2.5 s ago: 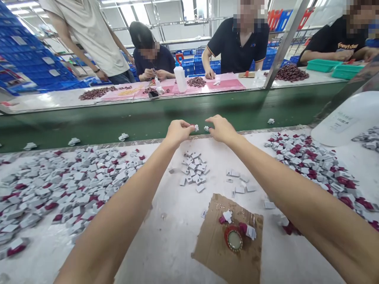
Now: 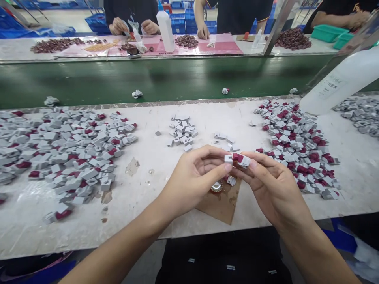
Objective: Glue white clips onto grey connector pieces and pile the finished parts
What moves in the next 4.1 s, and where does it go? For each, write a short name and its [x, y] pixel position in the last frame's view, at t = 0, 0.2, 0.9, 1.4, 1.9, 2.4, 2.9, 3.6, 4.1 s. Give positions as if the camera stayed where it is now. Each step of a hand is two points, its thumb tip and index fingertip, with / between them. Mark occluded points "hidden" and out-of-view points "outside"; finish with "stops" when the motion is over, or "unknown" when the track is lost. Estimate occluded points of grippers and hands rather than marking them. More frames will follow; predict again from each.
grey and maroon connector piece: [240, 159] [235, 158] [196, 90] [64, 90] stops
grey and maroon connector piece: [226, 91] [226, 91] [208, 91] [223, 109] [233, 173] [220, 192] [221, 190] [244, 159] [222, 115]
small white clip: hidden hidden hidden hidden [181, 157] [171, 173] [188, 169] [230, 158] hidden
left hand: [236, 164]/[234, 158] [236, 164]/[234, 160] [194, 94]/[193, 91] [186, 126]/[191, 123] [182, 159]/[180, 160] [180, 175]/[178, 173] [192, 172]/[192, 171] [238, 161]/[236, 158] [220, 120]/[220, 121]
right hand: [246, 157]/[241, 155] [243, 159]/[239, 155] [209, 93]/[201, 86] [223, 111]/[221, 112] [240, 171]/[235, 165] [231, 189]/[226, 190] [228, 186]/[223, 191] [249, 157]/[247, 157] [231, 119]/[224, 114]

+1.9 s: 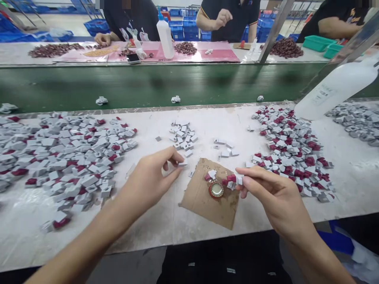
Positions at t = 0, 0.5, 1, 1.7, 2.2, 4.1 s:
grey and maroon connector piece: [235, 180] [224, 196] [224, 195] [244, 167] [221, 124] [142, 94]
grey and maroon connector piece: [261, 99] [261, 99] [261, 99] [261, 99] [261, 99] [245, 199]
small white clip: [182, 163] [173, 179] [190, 175] [231, 164] hidden hidden
left hand: [183, 166]/[181, 166] [181, 181]/[179, 179] [194, 178]/[194, 177] [238, 167]/[236, 164] [220, 126]/[220, 128] [168, 183]/[176, 180]
right hand: [240, 177]/[235, 171] [232, 194]/[227, 195] [230, 192]/[225, 197] [249, 164]/[247, 163] [230, 125]/[224, 121] [248, 200]/[246, 195]

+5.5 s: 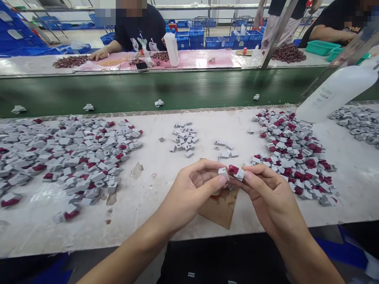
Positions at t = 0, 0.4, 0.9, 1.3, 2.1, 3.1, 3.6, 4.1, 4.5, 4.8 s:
grey and maroon connector piece: [236, 171] [231, 173] [213, 104] [207, 94] [229, 78] [259, 140] [199, 96] [190, 97] [176, 98] [176, 98]
grey and maroon connector piece: [256, 97] [256, 97] [256, 97] [233, 80] hidden [290, 151] [255, 110] [244, 136] [252, 186] [255, 193]
small white clip: [223, 171] [222, 175] hidden hidden [222, 100] [234, 146] hidden hidden hidden hidden
left hand: [233, 175]/[230, 169] [234, 179]/[232, 175] [211, 111]/[211, 107] [208, 103]/[206, 101] [231, 103]/[225, 103] [249, 149]/[243, 143] [198, 98]/[196, 96] [190, 101]/[188, 98] [187, 146]/[187, 143] [192, 145]/[193, 146]
right hand: [243, 169]/[241, 170] [235, 173]/[236, 174] [243, 105]/[239, 97] [223, 93]/[226, 94] [229, 98]/[229, 112] [241, 158]/[244, 158] [244, 131]/[242, 131] [247, 143]/[245, 146] [260, 193]/[256, 190] [262, 200]/[256, 195]

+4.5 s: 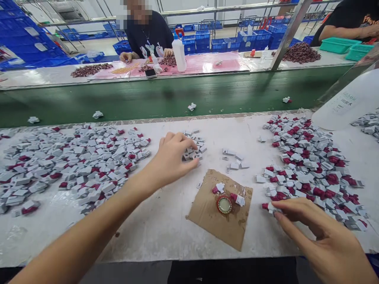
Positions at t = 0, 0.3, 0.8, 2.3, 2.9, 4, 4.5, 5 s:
grey and maroon connector piece: [269, 207] [272, 214] [255, 216] [253, 204] [273, 201] [215, 106] [204, 108] [204, 108]
grey and maroon connector piece: [287, 99] [287, 99] [287, 99] [287, 99] [287, 99] [223, 104] [241, 128] [262, 167]
small white clip: hidden hidden [206, 153] [205, 186] [240, 182] hidden hidden hidden
left hand: [197, 157]/[196, 153] [201, 155]/[202, 155] [211, 155]/[212, 155] [220, 190]/[216, 183] [252, 191]/[245, 181] [213, 111]/[212, 109] [195, 137]/[201, 138] [207, 140]/[200, 141]
right hand: [277, 213]/[272, 209] [279, 220]/[272, 214] [257, 213]/[256, 208] [254, 198]/[251, 190] [263, 190]/[259, 185] [220, 106]/[217, 102] [235, 125]/[237, 126] [263, 170]/[264, 163]

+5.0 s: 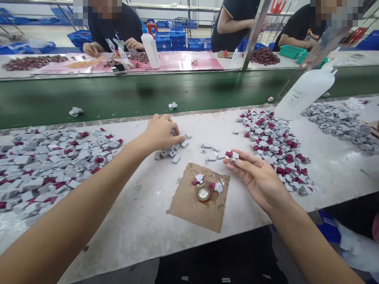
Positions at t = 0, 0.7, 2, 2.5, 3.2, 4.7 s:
grey and maroon connector piece: [232, 155] [220, 200] [216, 179] [210, 179] [200, 110] [132, 115]
grey and maroon connector piece: [270, 99] [270, 99] [270, 99] [270, 99] hidden [234, 192]
small white clip: hidden [169, 191] [210, 173] [210, 173] hidden hidden
left hand: [184, 137]/[177, 139] [179, 189]/[172, 197] [220, 180]/[217, 172] [221, 181]/[218, 173] [197, 114]/[198, 114] [164, 189]/[156, 197]
right hand: [232, 157]/[234, 152] [224, 197]/[222, 194] [229, 172]/[230, 170] [224, 172]/[223, 170] [227, 111]/[223, 106] [241, 196]/[236, 193]

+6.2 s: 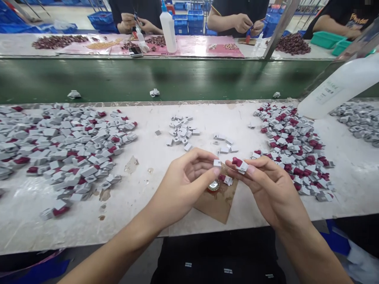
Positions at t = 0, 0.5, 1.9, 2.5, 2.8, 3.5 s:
grey and maroon connector piece: [240, 165] [250, 158] [191, 81] stops
grey and maroon connector piece: [277, 95] [277, 95] [254, 126] [234, 178] [220, 187] [240, 163]
small white clip: [217, 163] [231, 158] hidden hidden hidden hidden
small white clip: hidden hidden [195, 132] [186, 168] [193, 167] [215, 163]
left hand: [225, 168]/[221, 163] [239, 164]/[236, 160] [194, 136]/[196, 136] [185, 166]/[186, 170] [180, 167]/[174, 183] [229, 171]/[223, 165]
right hand: [247, 164]/[247, 165] [248, 161]/[247, 162] [256, 126]/[252, 124] [237, 177]/[234, 173] [226, 187]/[221, 182] [245, 162]/[241, 158]

